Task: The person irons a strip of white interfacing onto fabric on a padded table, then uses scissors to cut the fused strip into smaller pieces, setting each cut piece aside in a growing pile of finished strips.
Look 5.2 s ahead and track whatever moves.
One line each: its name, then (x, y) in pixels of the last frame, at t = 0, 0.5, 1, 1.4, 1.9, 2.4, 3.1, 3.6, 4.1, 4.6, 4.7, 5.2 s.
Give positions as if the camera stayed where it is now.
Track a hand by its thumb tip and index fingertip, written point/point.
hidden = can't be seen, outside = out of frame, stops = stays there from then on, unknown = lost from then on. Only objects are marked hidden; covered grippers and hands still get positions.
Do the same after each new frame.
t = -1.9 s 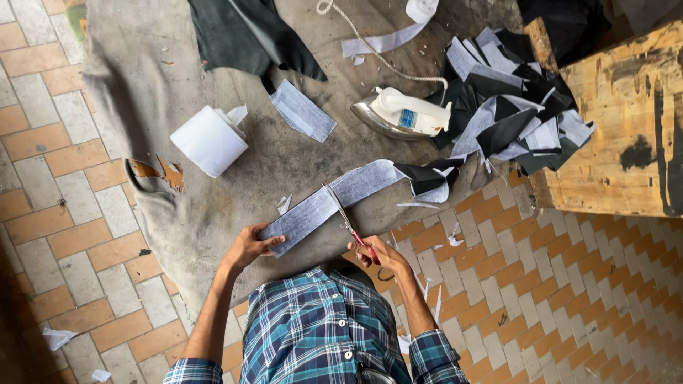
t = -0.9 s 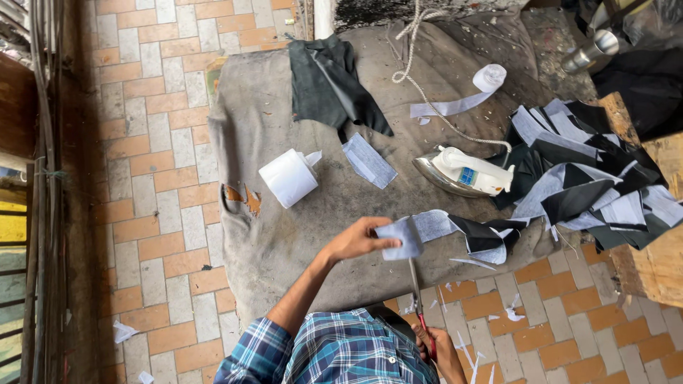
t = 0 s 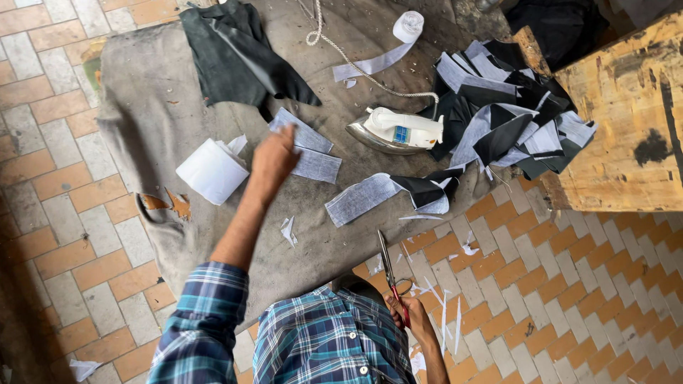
red-handled scissors: (392, 283) (395, 286) (364, 271) (346, 257) (353, 267) (355, 272) (353, 272) (355, 272) (358, 276) (360, 278) (360, 278) (367, 277)
long fused fabric strip: (406, 189) (394, 191) (383, 210) (381, 211) (385, 213) (387, 216) (389, 217) (390, 217) (413, 201) stops
cut fused fabric piece: (314, 165) (314, 165) (314, 165) (314, 165) (314, 165) (314, 165) (314, 165) (314, 165) (314, 165) (314, 165) (314, 165) (320, 197)
cut fused fabric piece: hidden hidden hidden hidden hidden hidden hidden hidden (284, 248) (305, 213) (305, 212) (316, 194)
left hand: (301, 154)/(292, 128) (338, 204)/(339, 192) (273, 252)/(274, 255) (270, 257)/(268, 254) (273, 263)/(271, 263) (277, 277)/(273, 275) (278, 279)/(275, 275) (275, 279)/(269, 271) (282, 247)/(284, 248) (297, 240)/(277, 225) (302, 230)/(280, 211) (313, 208)/(313, 200)
right hand: (390, 296)/(395, 316) (394, 298)/(397, 316) (367, 293)/(379, 304) (343, 277)/(357, 288) (356, 289)/(373, 299) (354, 301)/(374, 303) (354, 298)/(372, 303) (355, 297)/(376, 305) (363, 300)/(366, 308) (362, 303)/(365, 306) (362, 303)/(365, 305) (365, 303)/(388, 312)

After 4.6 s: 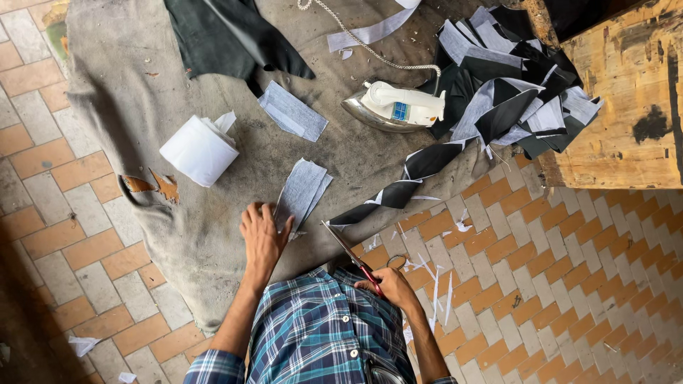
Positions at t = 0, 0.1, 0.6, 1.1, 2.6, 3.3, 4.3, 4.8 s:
red-handled scissors: (355, 259) (356, 259) (362, 258) (386, 268) (410, 244) (368, 260) (333, 247) (355, 231)
long fused fabric strip: (411, 181) (411, 181) (411, 181) (410, 180) (270, 246) (297, 233) (284, 246) (249, 267)
cut fused fabric piece: (316, 192) (316, 192) (315, 178) (292, 129) stops
cut fused fabric piece: (299, 194) (299, 193) (310, 174) (287, 127) stops
left hand: (291, 222)/(270, 207) (296, 212)/(273, 193) (307, 189)/(307, 180) (362, 208)/(353, 187) (267, 269)/(262, 225) (326, 228)/(324, 189) (281, 250)/(266, 230) (277, 252)/(262, 233)
right hand: (358, 284)/(360, 286) (358, 284)/(360, 285) (360, 284)/(383, 292) (387, 292)/(396, 300) (412, 260)/(406, 281) (384, 273)/(381, 288) (336, 264)/(350, 274) (351, 250)/(358, 257)

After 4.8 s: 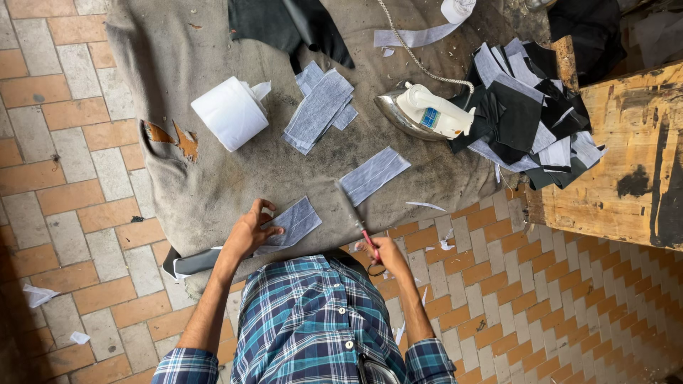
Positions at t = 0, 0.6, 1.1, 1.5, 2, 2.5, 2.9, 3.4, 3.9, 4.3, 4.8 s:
red-handled scissors: (361, 225) (355, 202) (441, 183) (411, 186) (391, 179) (358, 268) (332, 243) (327, 237) (324, 230) (363, 217) (399, 189)
long fused fabric strip: (251, 241) (285, 242) (311, 245) (218, 247) (282, 216) (279, 214) (277, 214) (275, 215) (274, 215) (244, 223) (277, 223)
left hand: (284, 230)/(271, 209) (309, 237)/(299, 214) (209, 317)/(204, 289) (25, 294)/outside (274, 225)/(262, 192) (286, 208)/(277, 202) (286, 207)/(274, 208) (287, 206)/(279, 203) (287, 205)/(278, 205) (284, 202)/(278, 200) (331, 216)/(325, 193)
right hand: (355, 243)/(359, 251) (342, 222)/(348, 229) (413, 207)/(418, 218) (389, 210)/(392, 216) (376, 197)/(383, 204) (376, 278)/(375, 295) (336, 263)/(334, 274) (330, 257)/(331, 266) (321, 250)/(334, 269) (354, 239)/(357, 251) (374, 202)/(382, 210)

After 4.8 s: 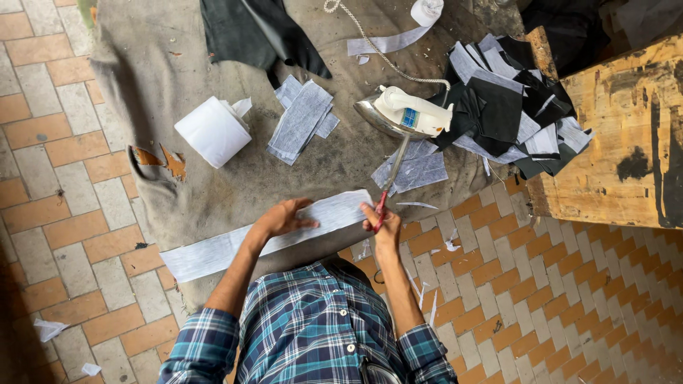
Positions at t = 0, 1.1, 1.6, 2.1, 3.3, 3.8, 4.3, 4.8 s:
red-handled scissors: (386, 190) (333, 236) (334, 237) (331, 234) (402, 182) (359, 274) (334, 248) (329, 241)
left hand: (321, 223)/(314, 201) (294, 227)/(284, 213) (293, 228)/(286, 212) (293, 229)/(285, 212) (289, 229)/(284, 219) (287, 228)/(283, 222) (286, 231)/(284, 224) (284, 232)/(280, 228)
right hand: (363, 205)/(371, 213) (341, 252)/(340, 265) (344, 252)/(345, 266) (334, 248)/(341, 267) (381, 200)/(383, 201) (375, 286)/(378, 302) (345, 263)/(343, 279) (335, 255)/(336, 268)

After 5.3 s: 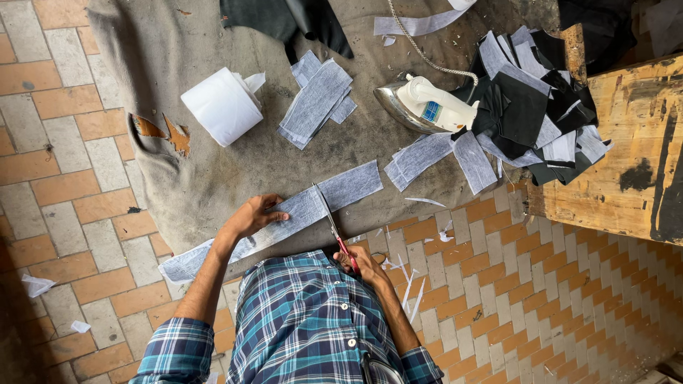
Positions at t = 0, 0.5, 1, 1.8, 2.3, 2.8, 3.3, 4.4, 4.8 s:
red-handled scissors: (334, 231) (366, 213) (374, 186) (368, 267) (335, 233) (336, 230) (338, 144) (329, 123) (329, 123)
long fused fabric strip: (273, 221) (247, 235) (292, 230) (322, 201) (320, 199) (320, 199) (306, 232) (350, 178) (361, 199)
cut fused fabric piece: hidden hidden hidden hidden hidden hidden (345, 185) (355, 187) (369, 196)
left hand: (289, 217)/(285, 211) (293, 217)/(289, 209) (303, 231)/(301, 215) (292, 212)/(290, 207) (293, 211)/(290, 208) (291, 211)/(290, 206) (304, 232)/(308, 223) (331, 195)/(327, 163) (362, 195)/(355, 184)
right hand: (332, 251)/(341, 262) (355, 232)/(353, 236) (354, 206)/(363, 216) (388, 282)/(379, 298) (348, 251)/(336, 260) (336, 254)/(348, 269) (341, 171)/(353, 169) (371, 177)/(373, 164) (391, 181)/(395, 171)

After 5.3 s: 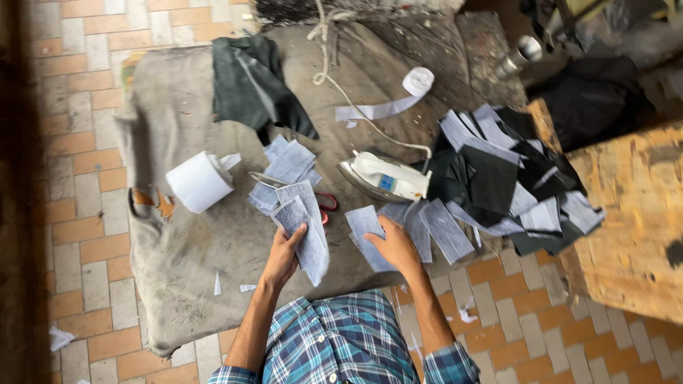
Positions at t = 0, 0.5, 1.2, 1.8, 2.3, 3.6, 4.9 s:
cut fused fabric piece: (286, 179) (286, 179) (286, 179) (286, 179) (286, 179) (286, 179) (289, 163)
cut fused fabric piece: (282, 177) (282, 177) (282, 177) (282, 177) (282, 177) (282, 177) (284, 157)
cut fused fabric piece: (291, 162) (291, 162) (291, 162) (291, 162) (291, 162) (291, 162) (302, 176)
cut fused fabric piece: (392, 218) (392, 218) (309, 241) hidden hidden hidden hidden
cut fused fabric piece: (446, 230) (446, 230) (446, 230) (446, 230) (446, 230) (295, 250) (367, 249)
cut fused fabric piece: (417, 230) (417, 230) (417, 230) (417, 229) (334, 244) hidden hidden
cut fused fabric piece: (369, 237) (297, 253) hidden hidden hidden hidden hidden
left hand: (303, 227)/(306, 214) (290, 248)/(293, 241) (277, 236)/(282, 233) (269, 249)/(264, 243) (284, 246)/(284, 244) (274, 244)/(274, 227) (292, 176)/(280, 167)
right hand: (366, 234)/(373, 221) (343, 233)/(347, 214) (306, 232)/(313, 220) (405, 239)/(434, 227) (335, 252)/(342, 234) (294, 256)/(314, 231) (367, 249)/(370, 239)

